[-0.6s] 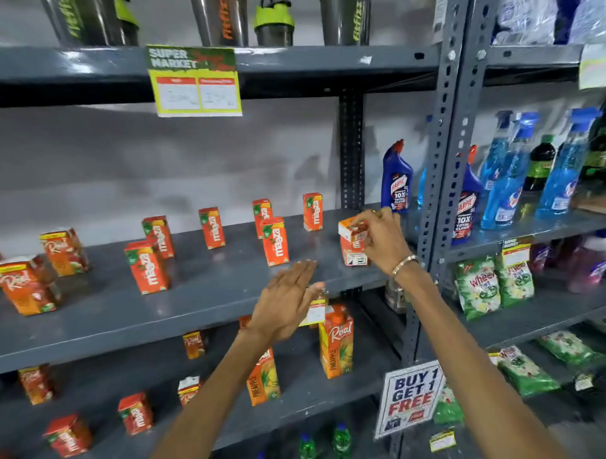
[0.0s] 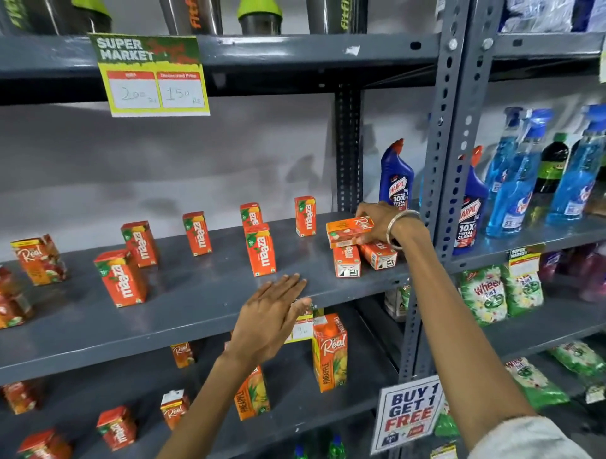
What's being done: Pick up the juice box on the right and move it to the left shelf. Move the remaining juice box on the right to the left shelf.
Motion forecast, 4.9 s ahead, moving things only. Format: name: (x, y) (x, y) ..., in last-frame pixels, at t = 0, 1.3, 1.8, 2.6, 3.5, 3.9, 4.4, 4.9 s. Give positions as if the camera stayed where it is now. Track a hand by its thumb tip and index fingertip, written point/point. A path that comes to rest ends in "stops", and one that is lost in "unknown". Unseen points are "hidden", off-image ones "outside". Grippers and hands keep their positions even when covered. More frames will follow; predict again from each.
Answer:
small orange Real juice box: (349, 230) (32, 300) outside outside stops
small red Maaza juice box: (347, 260) (347, 260) (347, 260) (347, 260) (347, 260) (332, 254) (332, 252) (203, 269)
left hand: (306, 300)/(304, 279) outside/(4, 349) outside outside (242, 316)/(233, 295) (243, 318)/(233, 295) (227, 328)/(216, 296) (188, 339)/(175, 305)
right hand: (360, 244)/(359, 222) (22, 293)/(22, 263) outside outside (325, 267)/(341, 254) (323, 270)/(350, 254) (316, 266)/(340, 260) (195, 280)/(209, 256)

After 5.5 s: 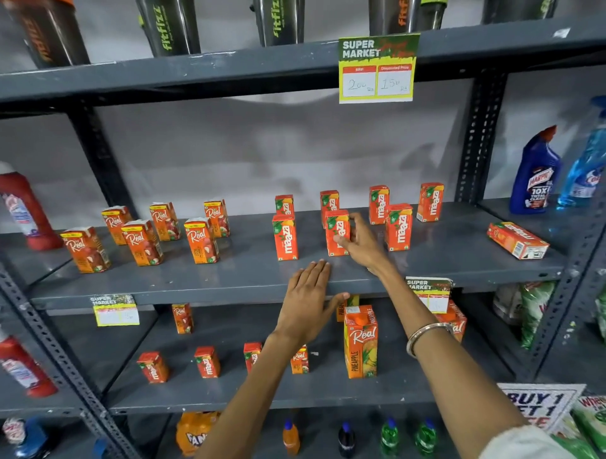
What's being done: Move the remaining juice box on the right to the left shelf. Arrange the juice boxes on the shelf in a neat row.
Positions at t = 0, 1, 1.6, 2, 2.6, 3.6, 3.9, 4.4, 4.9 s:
small red Maaza juice box: (517, 240) (505, 230) (466, 216) (453, 221) (459, 222) stops
left hand: (347, 292)/(328, 262) (456, 273)/(427, 254) (464, 277)/(431, 252) (459, 271)/(436, 250) (464, 207)/(481, 220) (450, 237)/(446, 227) (351, 243)/(335, 229) (322, 222)/(351, 232) (327, 220)/(354, 229)
right hand: (335, 238)/(343, 221) (503, 241)/(534, 231) (455, 228)/(485, 214) (446, 235)/(475, 220) (462, 233)/(456, 225) (493, 251)/(497, 223) (394, 252)/(391, 226) (338, 245)/(339, 238) (336, 245)/(342, 230)

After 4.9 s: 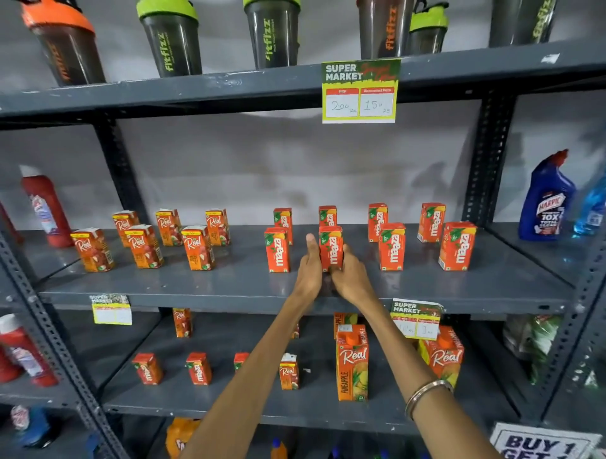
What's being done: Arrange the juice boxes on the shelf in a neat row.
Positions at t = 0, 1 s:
small red Maaza juice box: (330, 248) (291, 248)
left hand: (314, 236)/(341, 246) (91, 236)/(118, 237)
right hand: (323, 261)/(331, 246) (125, 256)/(141, 240)

